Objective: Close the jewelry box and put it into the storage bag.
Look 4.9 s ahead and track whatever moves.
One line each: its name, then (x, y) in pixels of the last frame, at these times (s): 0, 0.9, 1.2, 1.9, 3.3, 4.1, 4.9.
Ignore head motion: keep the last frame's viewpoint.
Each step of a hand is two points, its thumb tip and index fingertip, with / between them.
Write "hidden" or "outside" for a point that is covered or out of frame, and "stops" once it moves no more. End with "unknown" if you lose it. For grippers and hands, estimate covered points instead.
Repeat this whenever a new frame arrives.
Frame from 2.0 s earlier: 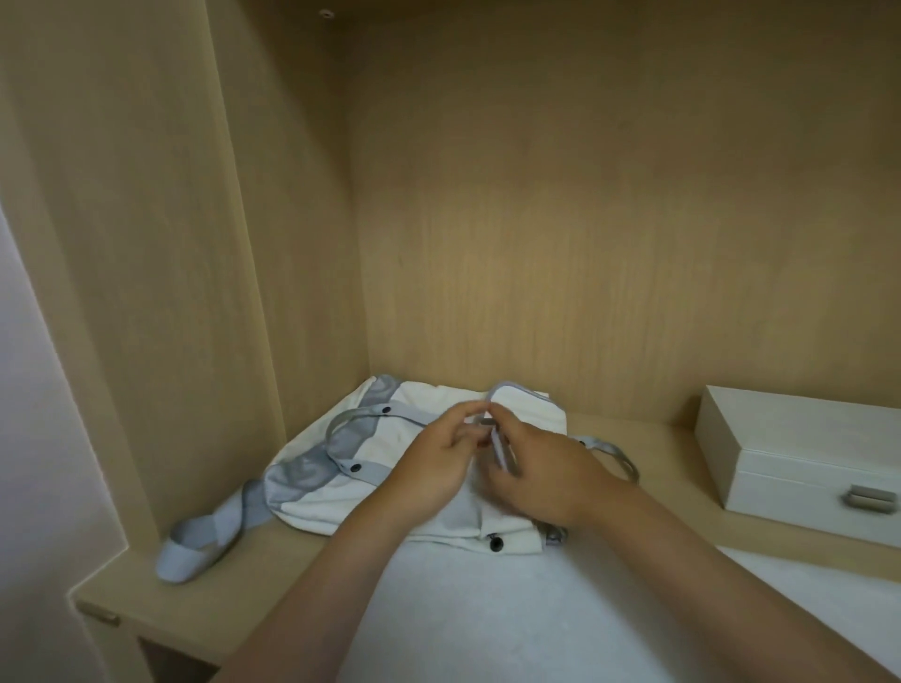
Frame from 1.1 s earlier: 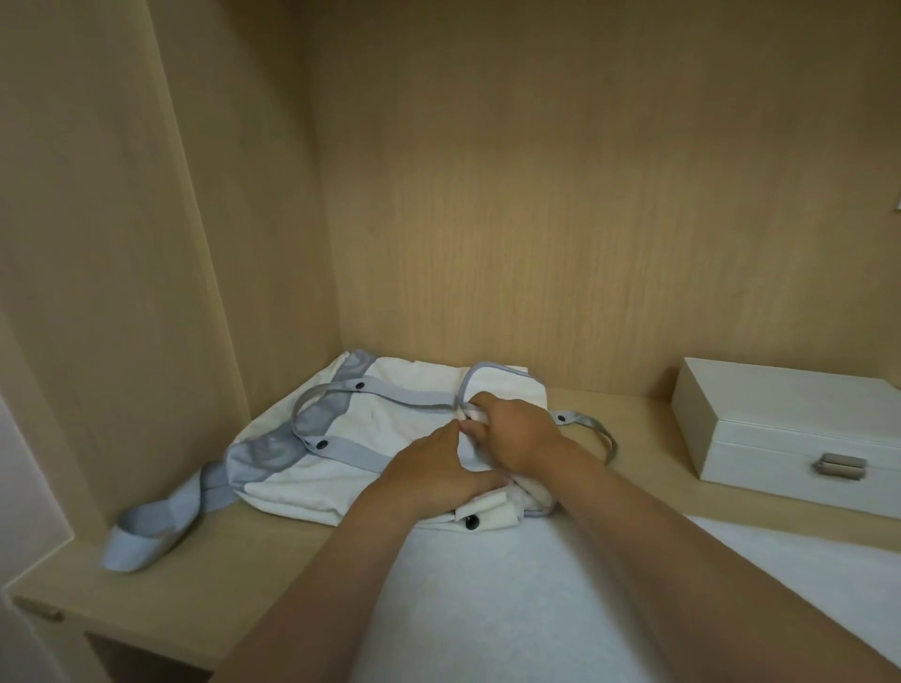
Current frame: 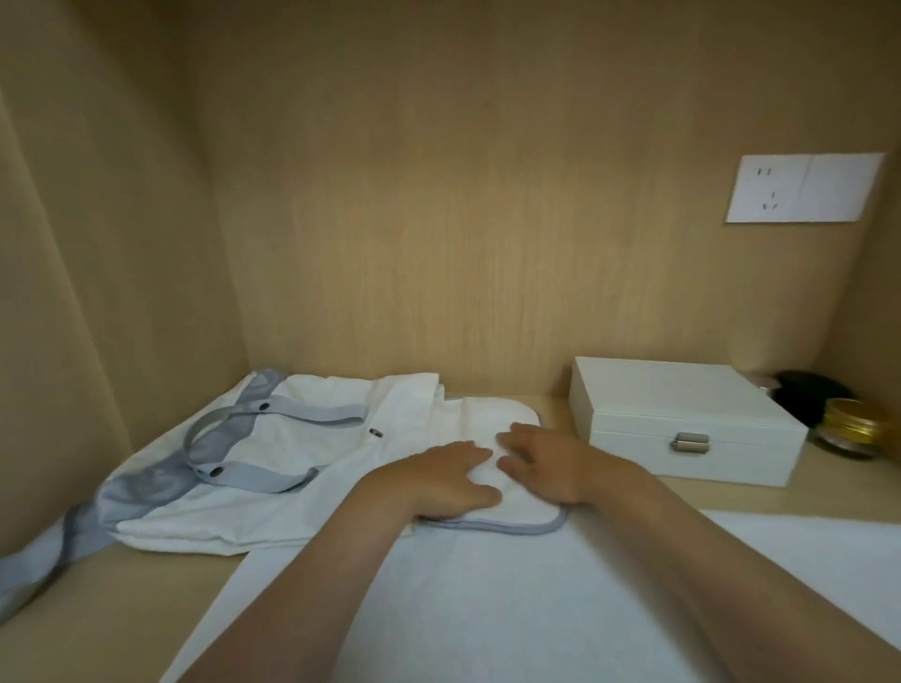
white canvas bag with gray straps: (310, 459) (296, 459) (296, 459) (296, 459) (296, 459) (287, 460) (259, 454)
white jewelry box with metal clasp: (679, 417) (677, 413) (662, 417) (665, 422) (491, 428) (492, 419) (463, 420)
left hand: (500, 489)/(490, 444) (621, 396)/(589, 368) (616, 407)/(595, 387) (596, 382)/(579, 367) (445, 402)/(437, 381) (388, 474)/(365, 481) (333, 386)/(373, 373)
right hand: (501, 457)/(501, 445) (658, 453)/(658, 381) (671, 458)/(659, 385) (672, 402)/(696, 373) (513, 396)/(514, 361) (456, 485)/(442, 396) (390, 509)/(398, 434)

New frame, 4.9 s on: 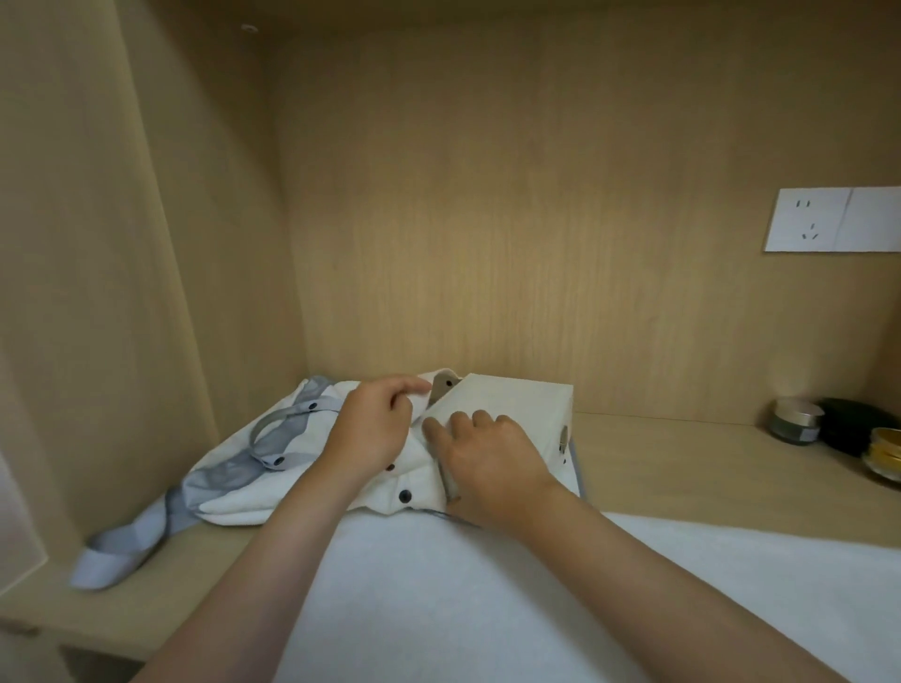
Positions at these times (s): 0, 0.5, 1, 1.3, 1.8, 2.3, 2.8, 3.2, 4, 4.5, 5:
white canvas bag with gray straps: (317, 453) (319, 456) (319, 457) (317, 458) (342, 456) (337, 461) (350, 449) (347, 449) (340, 464) (343, 469) (347, 471)
white jewelry box with metal clasp: (507, 430) (505, 448) (498, 442) (461, 447) (410, 439) (389, 437) hidden hidden hidden hidden hidden
left hand: (395, 394)/(429, 384) (439, 411)/(452, 390) (432, 386)/(472, 381) (415, 369)/(447, 348) (392, 381)/(443, 341) (376, 382)/(420, 336) (456, 450)/(466, 432) (560, 499)/(541, 465) (398, 411)/(381, 409) (393, 403)/(398, 403) (387, 399)/(396, 399)
right hand: (440, 506)/(448, 439) (583, 462)/(538, 418) (543, 494)/(509, 425) (509, 482)/(469, 420) (432, 461)/(397, 397) (409, 462)/(384, 402) (563, 482)/(526, 467) (564, 474)/(536, 464) (418, 395)/(407, 395) (418, 404)/(412, 399) (409, 400)/(400, 397)

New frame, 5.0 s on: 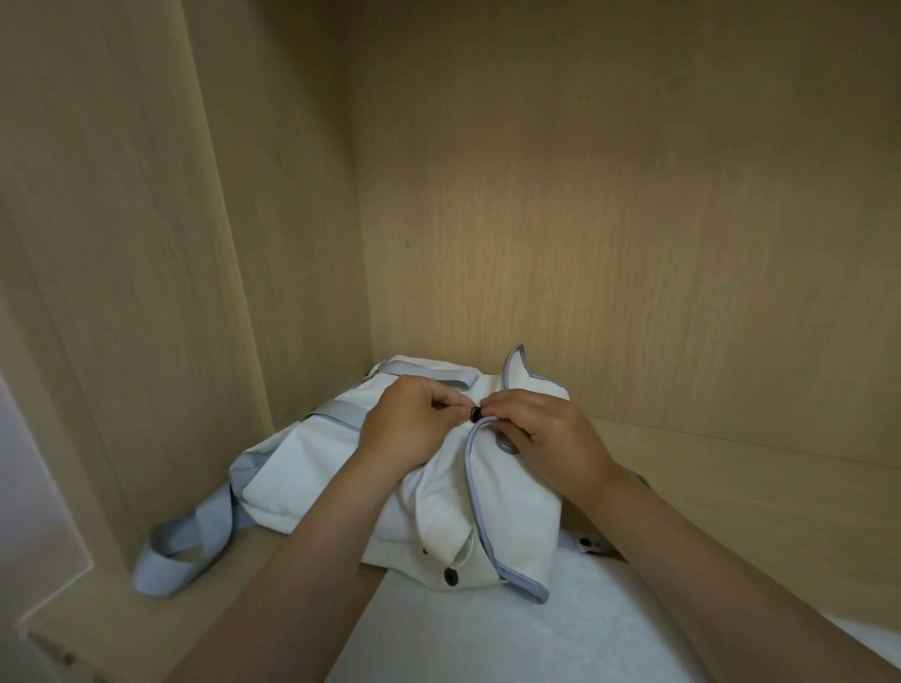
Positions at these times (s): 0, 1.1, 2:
right hand: (496, 414)/(483, 409) (497, 419)/(487, 411) (483, 408)/(471, 395)

